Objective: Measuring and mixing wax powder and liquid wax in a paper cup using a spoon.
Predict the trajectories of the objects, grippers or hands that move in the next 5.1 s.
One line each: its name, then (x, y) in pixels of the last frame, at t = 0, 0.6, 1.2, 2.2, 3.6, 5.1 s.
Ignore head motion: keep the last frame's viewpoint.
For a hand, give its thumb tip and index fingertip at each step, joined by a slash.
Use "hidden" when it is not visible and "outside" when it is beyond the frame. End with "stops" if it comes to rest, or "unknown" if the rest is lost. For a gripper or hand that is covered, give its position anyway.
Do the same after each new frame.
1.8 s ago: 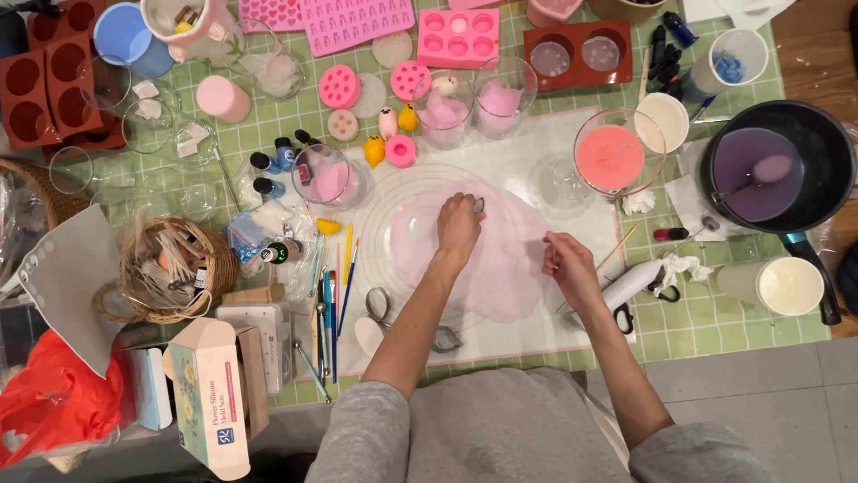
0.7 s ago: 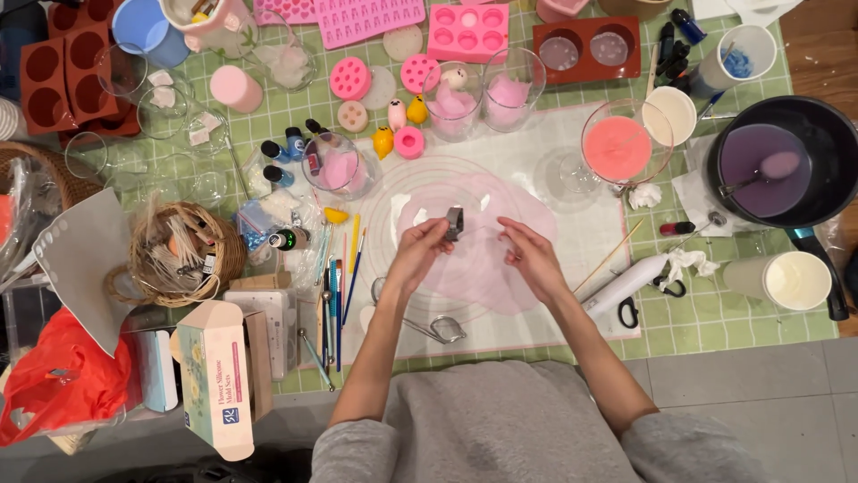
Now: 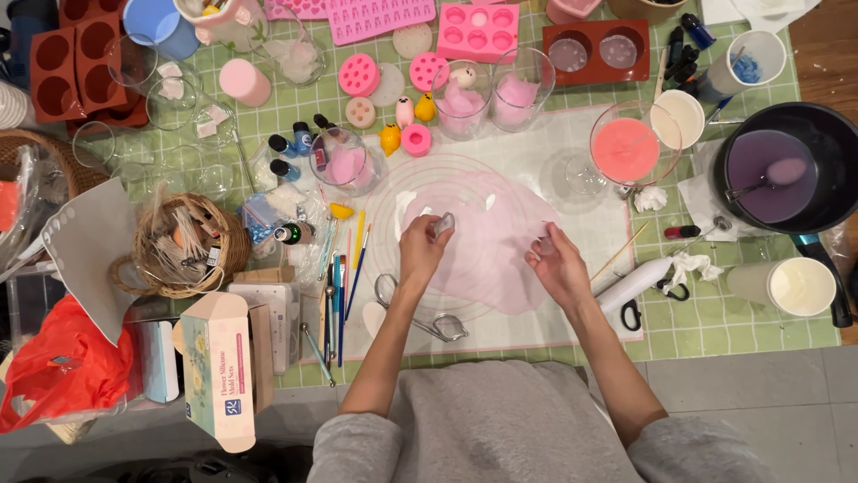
small leaf-shaped metal cutter: (444, 224) (448, 221) (447, 222) (466, 227) (478, 225) (422, 227)
thin pink wax scraps: (542, 247) (552, 248) (574, 252) (583, 257) (519, 247) (532, 156)
left hand: (451, 231)/(437, 220) (456, 228)/(442, 218) (455, 227)/(444, 217) (474, 233)/(461, 222) (467, 225)/(476, 224) (411, 229)/(421, 229)
right hand: (555, 227)/(547, 227) (566, 230)/(558, 230) (585, 235)/(579, 234) (595, 243)/(586, 244) (517, 241)/(512, 239) (542, 152)/(537, 148)

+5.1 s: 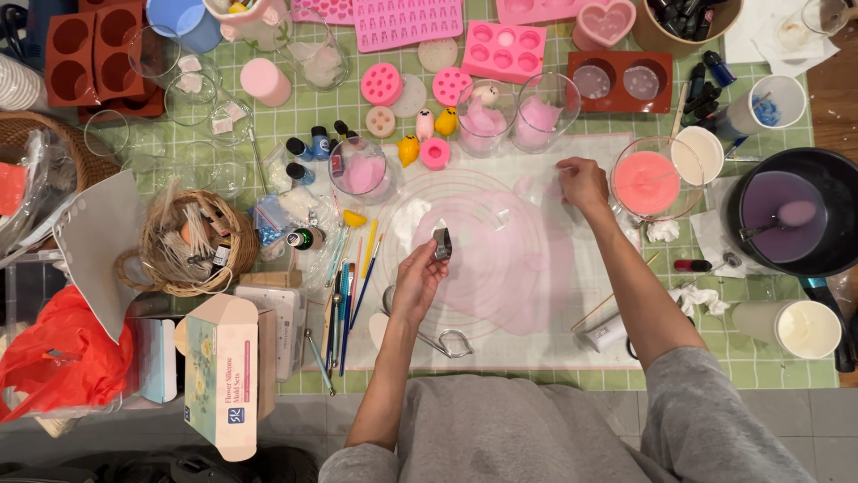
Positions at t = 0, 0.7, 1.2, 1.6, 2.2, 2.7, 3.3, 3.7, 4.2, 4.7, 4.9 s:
small leaf-shaped metal cutter: (441, 243) (390, 235) (392, 240) (399, 242) stops
pointed petal-shaped metal cutter: (456, 343) (456, 343) (456, 343) (456, 343) (456, 343) (456, 343) (456, 343) (456, 343) (456, 343) (458, 272) (478, 258)
small pink wax strip: hidden hidden hidden hidden hidden (561, 261) (556, 255) (547, 242) (585, 216) hidden hidden
left hand: (430, 244)/(440, 244) (397, 242)/(384, 227) (399, 248)/(386, 236) (424, 254)/(413, 236) (435, 253)/(434, 241) (429, 267)/(425, 254) (429, 267)/(425, 254) (418, 277)/(413, 264) (434, 331)/(437, 313) (467, 287)/(446, 269) (494, 268)/(470, 253)
right hand: (565, 173)/(558, 168) (537, 272)/(543, 250) (536, 269)/(541, 252) (540, 270)/(548, 254) (560, 273)/(563, 261) (556, 264)/(557, 260) (551, 255)/(561, 253) (560, 238)/(566, 236) (596, 206)/(604, 206) (620, 241)/(619, 239) (619, 247)/(615, 246)

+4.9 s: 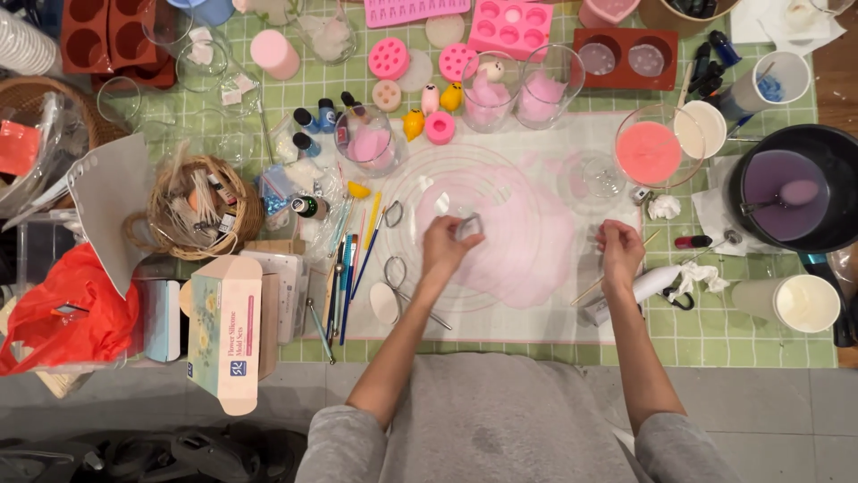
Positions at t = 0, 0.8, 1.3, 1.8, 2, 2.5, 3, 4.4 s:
pointed petal-shaped metal cutter: (468, 228) (507, 209) (484, 217) (485, 219) (485, 218) (486, 217) (469, 188) (455, 242)
left hand: (484, 239)/(461, 224) (521, 220)/(504, 200) (496, 227)/(478, 210) (496, 230)/(478, 213) (491, 230)/(477, 213) (490, 229)/(479, 218) (482, 196)/(460, 184) (447, 255)/(449, 229)

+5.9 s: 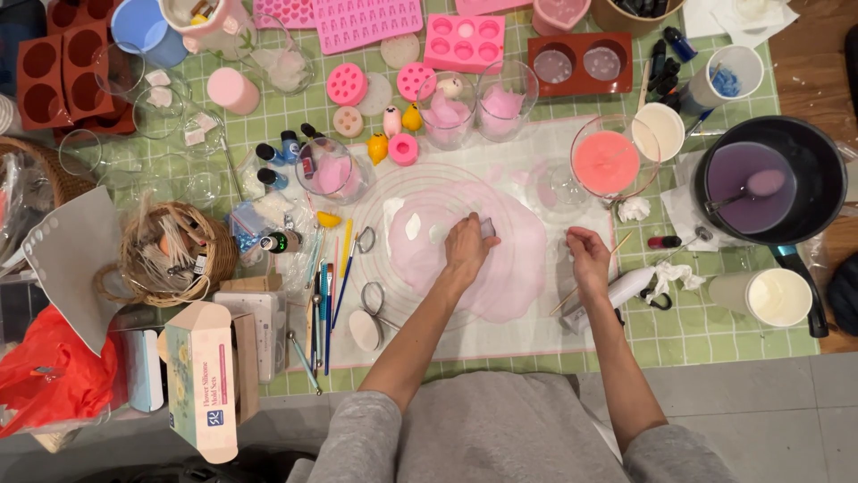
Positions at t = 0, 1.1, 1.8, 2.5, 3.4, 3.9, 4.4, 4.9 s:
pointed petal-shaped metal cutter: (487, 228) (506, 241) (512, 242) (514, 234) (441, 279) (445, 278) (441, 281) (471, 270)
left hand: (495, 239)/(476, 222) (519, 254)/(496, 240) (522, 254)/(504, 239) (527, 244)/(506, 230) (449, 293)/(435, 272) (448, 290)/(438, 273) (448, 291)/(435, 275) (483, 280)/(461, 265)

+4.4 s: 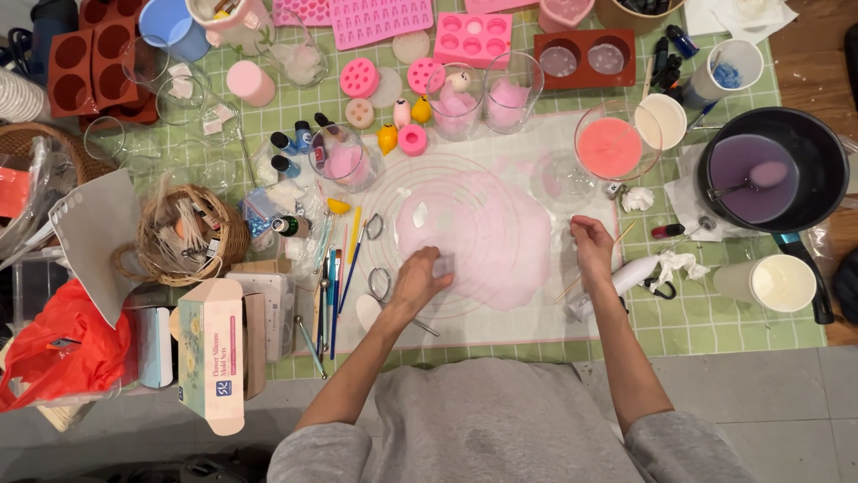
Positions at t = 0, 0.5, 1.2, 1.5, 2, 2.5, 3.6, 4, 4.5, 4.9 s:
pointed petal-shaped metal cutter: (444, 266) (474, 256) (474, 251) (471, 251) (495, 261) (500, 263) (527, 258) (531, 258) (531, 259) (540, 252)
left hand: (450, 276)/(438, 260) (485, 266)/(464, 251) (485, 262)/(467, 252) (481, 262)/(463, 252) (506, 272)/(485, 259) (508, 276)/(492, 261) (541, 270)/(515, 259) (540, 270)/(522, 257) (539, 272)/(519, 257) (551, 262)/(525, 252)

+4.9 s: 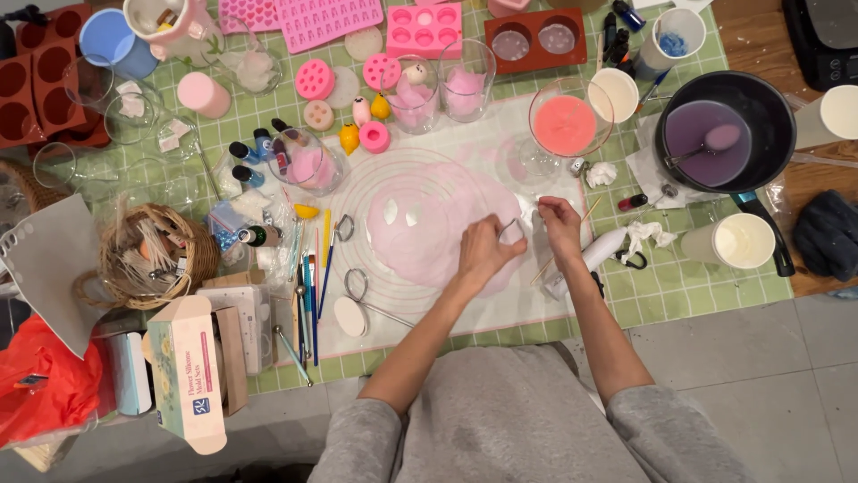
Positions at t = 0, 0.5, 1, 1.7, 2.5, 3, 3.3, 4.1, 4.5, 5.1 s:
small leaf-shaped metal cutter: (343, 228) (343, 228) (343, 228) (343, 228) (343, 228) (346, 219) (443, 274) (453, 274) (384, 232) (358, 264)
pointed petal-shaped metal cutter: (511, 233) (479, 278) (486, 276) (493, 278) (328, 252) (335, 264) (338, 270) stops
left hand: (523, 243)/(498, 236) (487, 294)/(474, 271) (493, 290)/(479, 270) (494, 293)/(485, 276) (335, 260)/(321, 250) (358, 226)/(345, 214) (439, 282)/(444, 267) (448, 279)/(450, 272) (392, 236)/(382, 220) (532, 289)/(531, 270)
right hand: (542, 206)/(540, 199) (546, 204)/(544, 197) (547, 204)/(545, 197) (546, 205)/(545, 199) (540, 222)/(539, 215) (542, 218)/(541, 213) (542, 221)/(540, 215) (539, 221)/(539, 215) (555, 228)/(559, 219) (672, 286)/(699, 283)

